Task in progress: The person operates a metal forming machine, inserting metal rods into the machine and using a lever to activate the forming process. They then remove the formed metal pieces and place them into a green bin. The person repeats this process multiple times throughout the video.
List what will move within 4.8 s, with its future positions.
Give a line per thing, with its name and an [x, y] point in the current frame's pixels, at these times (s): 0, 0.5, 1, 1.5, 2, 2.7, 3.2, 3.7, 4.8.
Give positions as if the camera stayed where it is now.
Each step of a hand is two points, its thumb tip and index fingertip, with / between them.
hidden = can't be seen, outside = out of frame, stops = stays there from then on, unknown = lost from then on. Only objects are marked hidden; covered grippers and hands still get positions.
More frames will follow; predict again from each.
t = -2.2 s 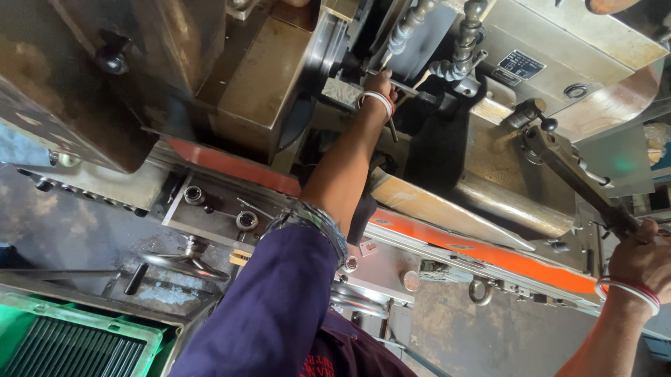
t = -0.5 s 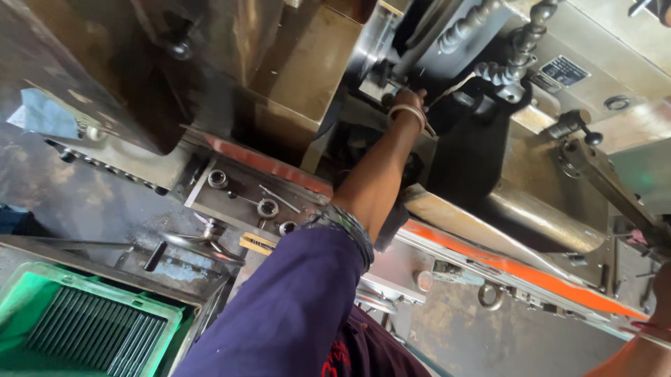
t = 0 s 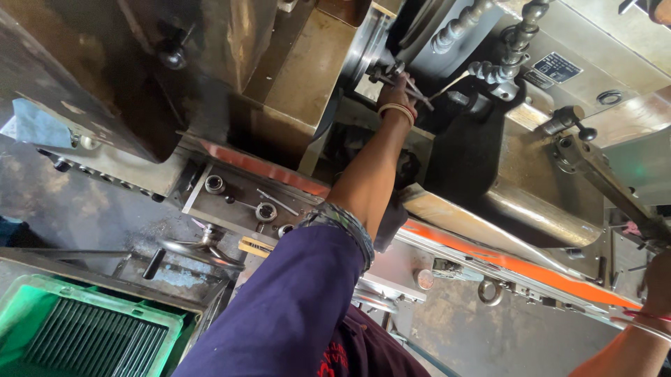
steel rod: [404, 90] [408, 85] [410, 87] [399, 109] [246, 201] [68, 309] outside outside hidden
steel rod: [416, 92] [427, 84] [428, 84] [399, 112] [399, 112] hidden hidden hidden hidden
small metal drive clamp: [377, 74] [379, 81] [380, 78] [408, 101] [251, 197] [74, 307] hidden hidden hidden
small metal drive clamp: [396, 66] [401, 67] [396, 63] [380, 71] hidden hidden hidden hidden hidden
small metal key wrench: hidden hidden hidden hidden hidden [94, 305] [59, 339] [21, 363] hidden
small control lever with black knob: [273, 204] [273, 204] [273, 204] [262, 205] [252, 206] [250, 217] stops
left hand: [403, 61]/[406, 63] [401, 58]/[402, 55] [401, 57]/[408, 59] [421, 118]/[416, 115] [80, 240]/[91, 237] [53, 304]/[71, 309] outside/[4, 371] outside outside

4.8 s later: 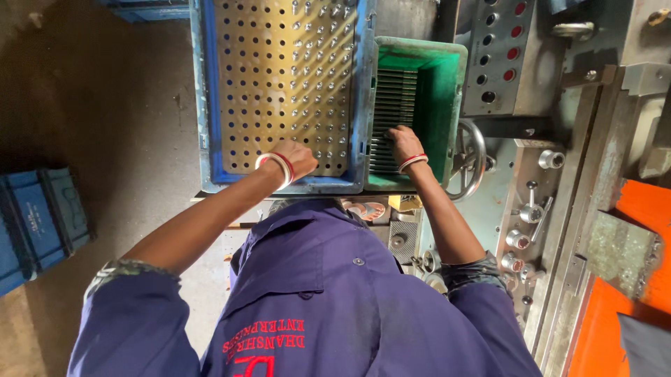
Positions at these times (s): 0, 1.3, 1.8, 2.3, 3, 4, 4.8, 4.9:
steel rod: hidden [390, 148] [397, 155] [341, 180] [335, 186] [362, 143] outside outside
small metal drive clamp: hidden [400, 108] [405, 165] [391, 170] [389, 178] hidden hidden hidden
small metal key wrench: hidden hidden [409, 189] [398, 191] [395, 198] [426, 226] hidden hidden
left hand: [295, 165]/[293, 168] [392, 106]/[399, 117] [422, 151]/[405, 156] [406, 157]/[391, 169] [408, 163]/[388, 176] [391, 109]/[388, 115] outside outside
right hand: [386, 133]/[381, 128] [394, 173]/[401, 178] [410, 197]/[409, 194] [400, 200]/[407, 190] [394, 207]/[402, 201] [418, 241]/[417, 261] outside outside

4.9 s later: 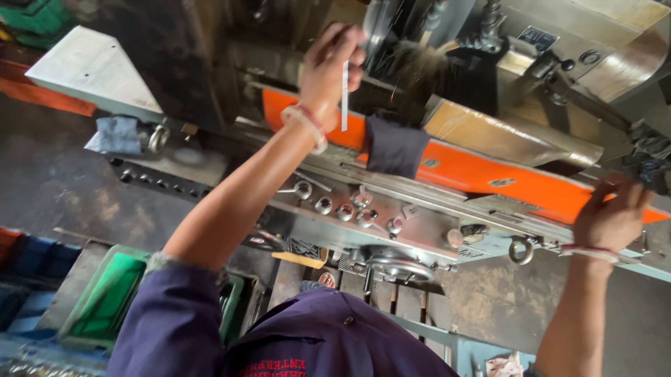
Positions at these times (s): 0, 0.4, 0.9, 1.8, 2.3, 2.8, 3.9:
long metal tailstock lever: [598, 110] [607, 109] [603, 109] [607, 115] [609, 114] [613, 114] [616, 110]
steel rod: hidden hidden hidden [439, 54] [437, 49] [440, 50] [417, 71]
steel rod: [345, 94] hidden hidden [430, 87] [429, 85] [431, 82] [428, 86]
left hand: [354, 36]/[361, 41] [432, 34]/[431, 38] [444, 61]/[442, 73] [427, 24]/[428, 36] [428, 25]/[431, 41] [421, 22]/[433, 32] [404, 48]/[417, 50]
right hand: [597, 193]/[600, 193] outside/[667, 150] [670, 125]/[664, 137] outside outside outside [670, 140]/outside

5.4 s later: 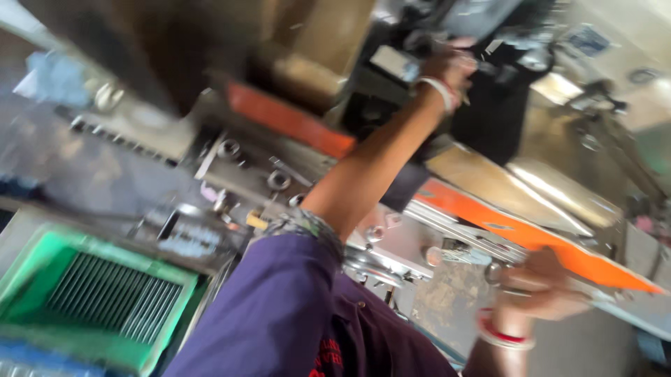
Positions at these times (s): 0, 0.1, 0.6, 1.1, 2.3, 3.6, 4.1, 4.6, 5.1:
steel rod: hidden hidden hidden hidden hidden [81, 373] outside outside outside
small metal drive clamp: hidden [471, 37] [285, 135] [97, 233] hidden [47, 348] outside outside outside
small metal key wrench: hidden hidden hidden [102, 230] hidden hidden outside outside [233, 362]
left hand: [476, 54]/[476, 29] [480, 58]/[482, 38] [127, 153]/[133, 150] [75, 216]/[90, 230] outside [38, 347]/[51, 341] [41, 374]/[71, 373] outside outside
right hand: [520, 258]/[537, 242] [377, 232]/[387, 208] [233, 205]/[231, 174] [110, 221]/[122, 242] [99, 308]/[95, 310] outside outside outside outside

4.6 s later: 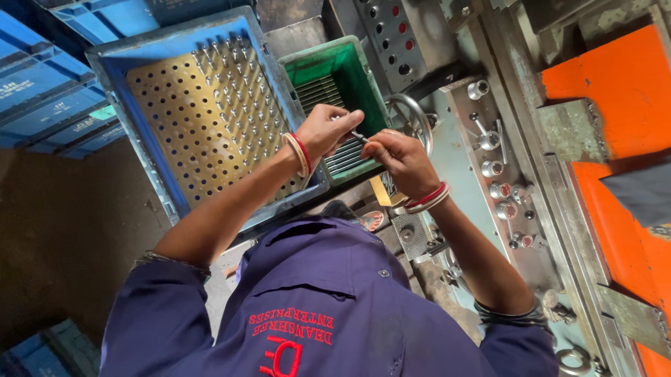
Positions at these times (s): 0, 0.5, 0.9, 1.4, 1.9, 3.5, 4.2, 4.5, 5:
steel rod: [344, 125] [328, 116] [251, 161] [324, 163] [319, 155] hidden hidden outside outside
small metal drive clamp: [353, 133] [337, 74] [235, 132] [322, 131] [319, 126] hidden hidden hidden hidden
small metal key wrench: [364, 140] [424, 217] [457, 258] [453, 255] [448, 261] hidden hidden hidden hidden
left hand: [361, 112]/[356, 133] [326, 58]/[332, 74] [233, 115]/[239, 117] [324, 119]/[329, 120] [327, 112]/[328, 113] outside outside outside outside
right hand: [366, 150]/[367, 155] [404, 142]/[402, 158] [469, 258]/[461, 279] [440, 259]/[429, 278] [432, 263]/[420, 275] outside outside outside outside

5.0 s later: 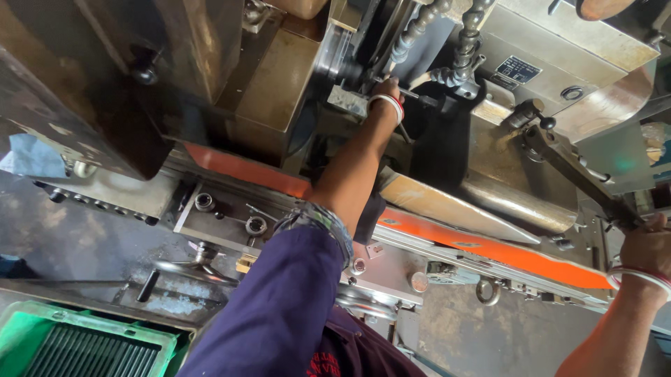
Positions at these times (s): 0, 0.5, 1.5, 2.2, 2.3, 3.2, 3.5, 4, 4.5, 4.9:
steel rod: [409, 94] [405, 91] [405, 90] [387, 106] [385, 107] [380, 92] [383, 90] [291, 147] [174, 218] [57, 291]
steel rod: [403, 128] [400, 127] [396, 123] [400, 119] [397, 120] [396, 87] [398, 85] [368, 96] [318, 115] hidden
small metal drive clamp: [375, 80] [374, 79] [371, 76] [360, 95] [360, 95] [353, 91] [353, 91] [391, 83] [227, 188] [78, 283]
small metal drive clamp: hidden hidden hidden hidden hidden [373, 74] [371, 71] [342, 79] [288, 93] hidden
small control lever with black knob: [259, 220] [259, 220] [259, 220] [259, 220] [259, 220] [259, 220] [259, 220] [249, 223] [236, 228] [170, 269]
left hand: [399, 66]/[402, 79] [392, 64]/[398, 76] [388, 57]/[399, 71] [376, 81]/[375, 75] [371, 85]/[377, 82] [371, 68]/[373, 67] [370, 64]/[369, 63] [412, 88]/[414, 80] [109, 191]/[108, 183] [51, 268]/[69, 283]

